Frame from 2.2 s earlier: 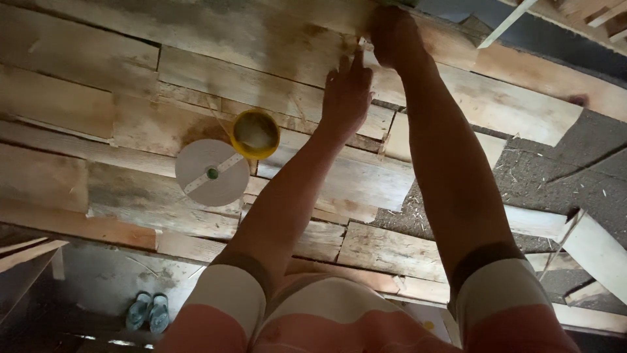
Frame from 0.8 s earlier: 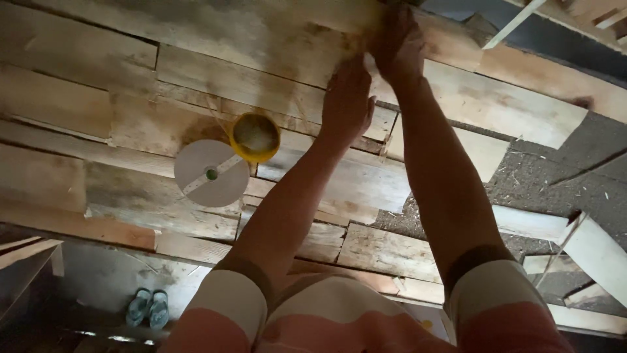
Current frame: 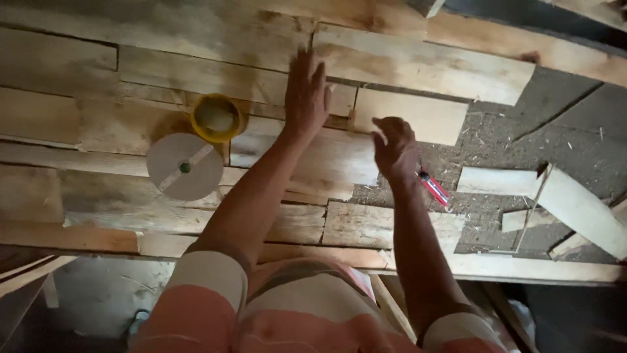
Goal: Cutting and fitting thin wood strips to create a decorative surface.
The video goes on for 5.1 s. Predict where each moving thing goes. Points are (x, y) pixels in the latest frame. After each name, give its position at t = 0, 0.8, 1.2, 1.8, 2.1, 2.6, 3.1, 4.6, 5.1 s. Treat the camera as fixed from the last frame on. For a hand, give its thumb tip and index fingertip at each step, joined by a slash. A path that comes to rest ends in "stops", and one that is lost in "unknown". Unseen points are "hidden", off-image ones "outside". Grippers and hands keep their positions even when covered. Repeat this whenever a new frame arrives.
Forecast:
yellow plastic cup: (218, 118) (218, 118) (218, 118) (218, 118) (218, 118) (218, 118) (254, 93) (377, 114) (377, 114)
left hand: (330, 88)/(320, 63) (343, 145)/(340, 115) (342, 145)/(341, 115) (340, 146)/(339, 114) (340, 143)/(336, 114) (337, 139)/(335, 112) (334, 137)/(330, 109) (340, 145)/(330, 112) (325, 147)/(300, 115)
right hand: (371, 132)/(375, 118) (368, 139)/(380, 118) (359, 114)/(380, 111) (358, 121)/(377, 109) (353, 131)/(379, 108) (232, 150)/(251, 78) (232, 121)/(258, 70) (356, 152)/(426, 124) (384, 210)/(420, 192)

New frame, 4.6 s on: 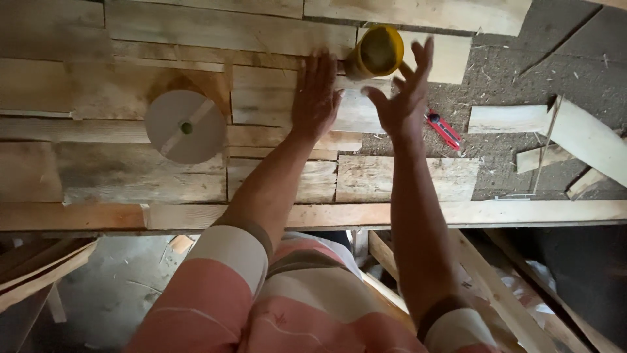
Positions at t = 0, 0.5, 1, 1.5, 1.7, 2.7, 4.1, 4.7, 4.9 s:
red utility knife: (441, 127) (441, 127) (441, 127) (441, 127) (441, 127) (461, 154) (389, 224) (418, 197) (419, 197)
left hand: (343, 92)/(332, 54) (329, 95)/(302, 60) (294, 93)/(254, 62) (303, 132)/(272, 104) (312, 180)/(287, 154) (335, 214)/(330, 191) (334, 230)/(331, 203) stops
right hand: (361, 90)/(433, 42) (393, 153)/(429, 126) (388, 171)/(417, 144) (401, 176)/(427, 151) (420, 172)/(438, 151) (452, 170)/(458, 168) (381, 239)/(388, 231) (412, 203)/(419, 204) (410, 203)/(420, 203)

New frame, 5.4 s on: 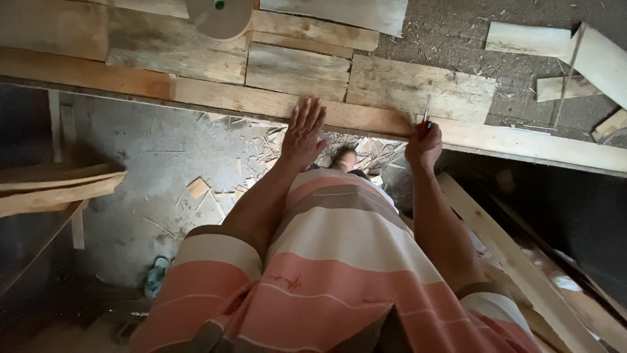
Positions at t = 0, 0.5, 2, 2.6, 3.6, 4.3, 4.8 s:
red utility knife: (425, 123) (429, 123) (425, 123) (416, 126) (505, 112) (492, 115) (466, 136)
left hand: (331, 140)/(323, 106) (312, 119)/(302, 90) (354, 119)/(355, 90) (350, 123)/(355, 97) (354, 122)/(358, 99) (355, 124)/(355, 95) (357, 127)/(357, 98)
right hand: (417, 128)/(425, 127) (422, 124)/(428, 130) (415, 125)/(423, 128) (411, 129)/(416, 128) (496, 107)/(502, 104) (485, 111)/(487, 119) (451, 138)/(467, 133)

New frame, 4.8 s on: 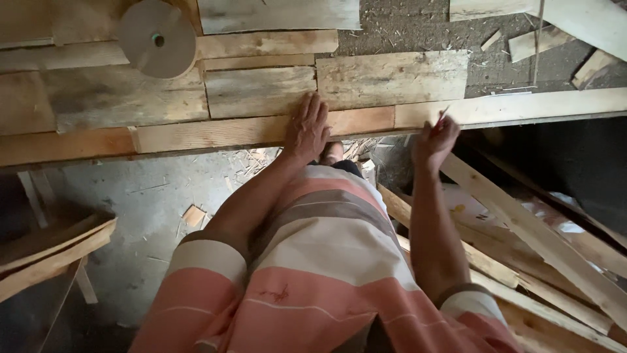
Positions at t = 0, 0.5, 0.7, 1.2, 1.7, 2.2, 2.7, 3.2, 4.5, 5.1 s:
red utility knife: (442, 121) (416, 153) (431, 148) (523, 115) (589, 77) (623, 53) (608, 81) (584, 58) (590, 58) outside
large pale veneer sheet: (588, 20) (588, 20) (588, 20) (588, 20) outside outside stops
orange-tinted veneer offcut: (593, 69) (593, 69) (593, 69) (593, 69) (604, 62) (614, 56) (590, 70) (596, 55) (597, 60) (597, 60)
left hand: (330, 131)/(324, 103) (329, 130)/(321, 100) (331, 128)/(320, 96) (378, 113)/(368, 79) (428, 104)/(425, 67) (429, 103)/(425, 66) (429, 102)/(425, 66) (433, 94)/(428, 60) (431, 93)/(424, 61) (412, 77)/(406, 53)
right hand: (429, 124)/(444, 117) (411, 155)/(415, 146) (423, 148)/(428, 144) (514, 110)/(522, 111) (589, 63)/(595, 62) (608, 53)/outside (587, 77)/(602, 81) (576, 56)/(600, 56) (576, 55)/(598, 56) outside

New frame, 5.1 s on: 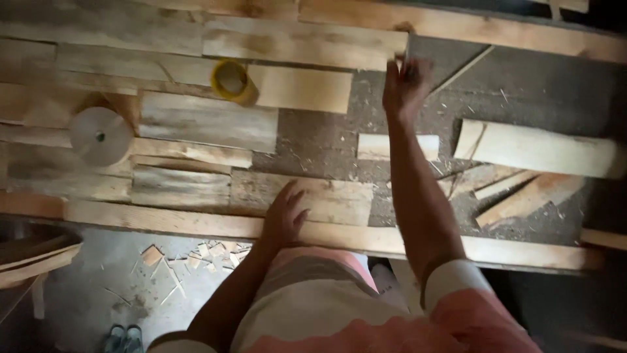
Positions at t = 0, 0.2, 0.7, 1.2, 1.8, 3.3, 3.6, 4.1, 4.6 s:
red utility knife: (409, 71) outside outside outside (390, 61) (385, 180) (380, 181) (382, 179) (386, 177)
long narrow wood strip: hidden hidden hidden outside (364, 12) (322, 183) stops
left hand: (307, 212)/(302, 191) (291, 204)/(286, 184) (274, 197)/(263, 181) (271, 199)/(257, 181) (270, 180)/(264, 164) (279, 209)/(265, 188) (280, 209)/(264, 185) stops
right hand: (390, 61)/(402, 53) outside outside outside (375, 58)/(379, 59) (378, 181)/(376, 183) (373, 181)/(375, 184) (375, 179)/(377, 186) (382, 178)/(384, 184)

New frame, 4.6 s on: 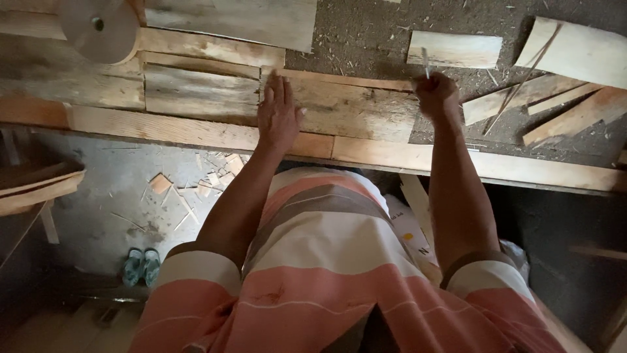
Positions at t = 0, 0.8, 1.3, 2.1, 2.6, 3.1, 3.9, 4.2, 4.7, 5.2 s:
red utility knife: (428, 76) (460, 134) (449, 130) (477, 116) (453, 121) (463, 127) (488, 18) (498, 41) (480, 51) outside
long narrow wood strip: (351, 80) (461, 47) (481, 52) (502, 39) (464, 39) (443, 44) (440, 48) (446, 45) (453, 43) (447, 60)
small whitish veneer rectangle: (455, 50) (455, 50) (455, 50) (492, 48) (497, 72) stops
left hand: (304, 109)/(283, 77) (308, 111)/(292, 80) (405, 62)/(425, 41) (454, 70)/(456, 65) (448, 68)/(448, 63) (433, 71)/(430, 68) (418, 90)/(426, 79) (420, 101)/(438, 73) (425, 103)/(448, 66) (439, 79)/(445, 58)
right hand: (423, 78)/(423, 86) (446, 121)/(449, 118) (446, 110)/(448, 109) (467, 101)/(470, 98) (445, 106)/(442, 103) (462, 112)/(465, 106) (487, 21)/outside (498, 36)/(496, 18) (484, 34)/(498, 21) (462, 4)/outside

